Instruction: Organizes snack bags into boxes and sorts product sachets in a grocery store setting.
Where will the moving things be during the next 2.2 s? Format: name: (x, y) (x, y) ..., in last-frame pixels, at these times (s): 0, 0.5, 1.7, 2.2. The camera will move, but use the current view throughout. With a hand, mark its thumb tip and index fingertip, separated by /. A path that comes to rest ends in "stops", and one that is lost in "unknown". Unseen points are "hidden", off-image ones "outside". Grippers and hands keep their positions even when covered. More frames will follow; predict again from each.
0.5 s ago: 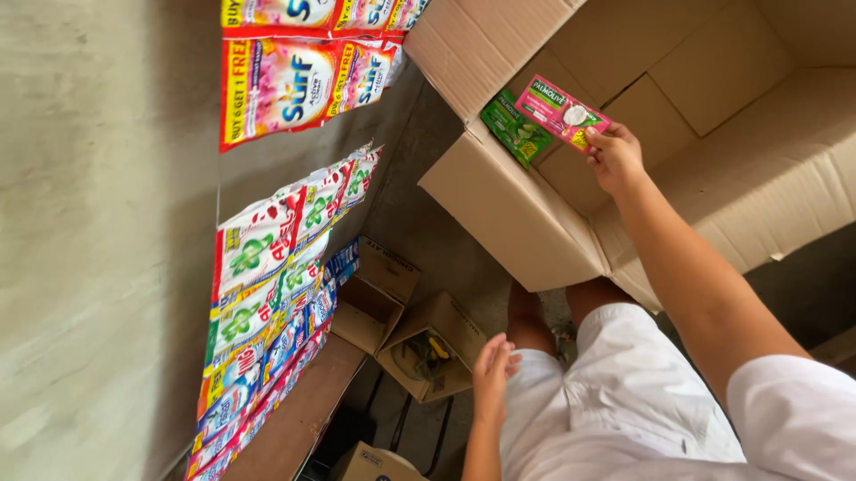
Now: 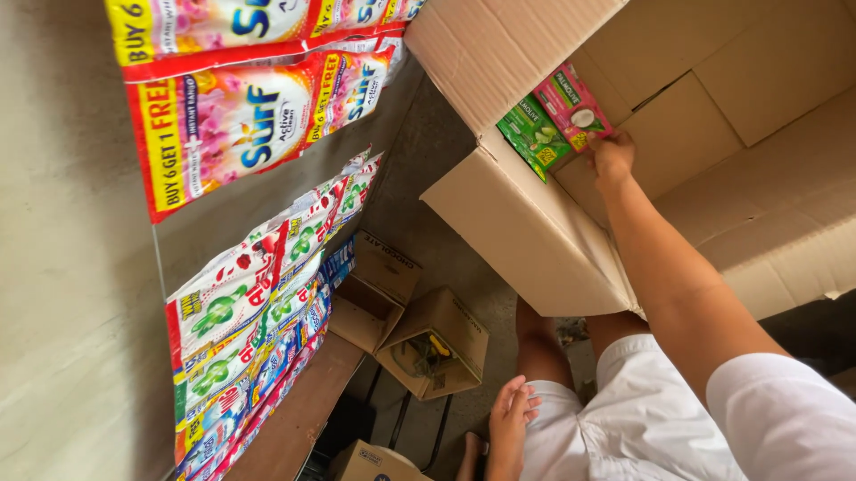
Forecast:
pink Palmolive sachet: (571, 106) (565, 107) (526, 194) (526, 194)
left hand: (522, 387)/(524, 378) (517, 390)/(519, 381) (407, 445)/(414, 421) (384, 451)/(393, 430)
right hand: (589, 131)/(598, 129) (577, 131)/(604, 120) (539, 308)/(538, 287) unknown

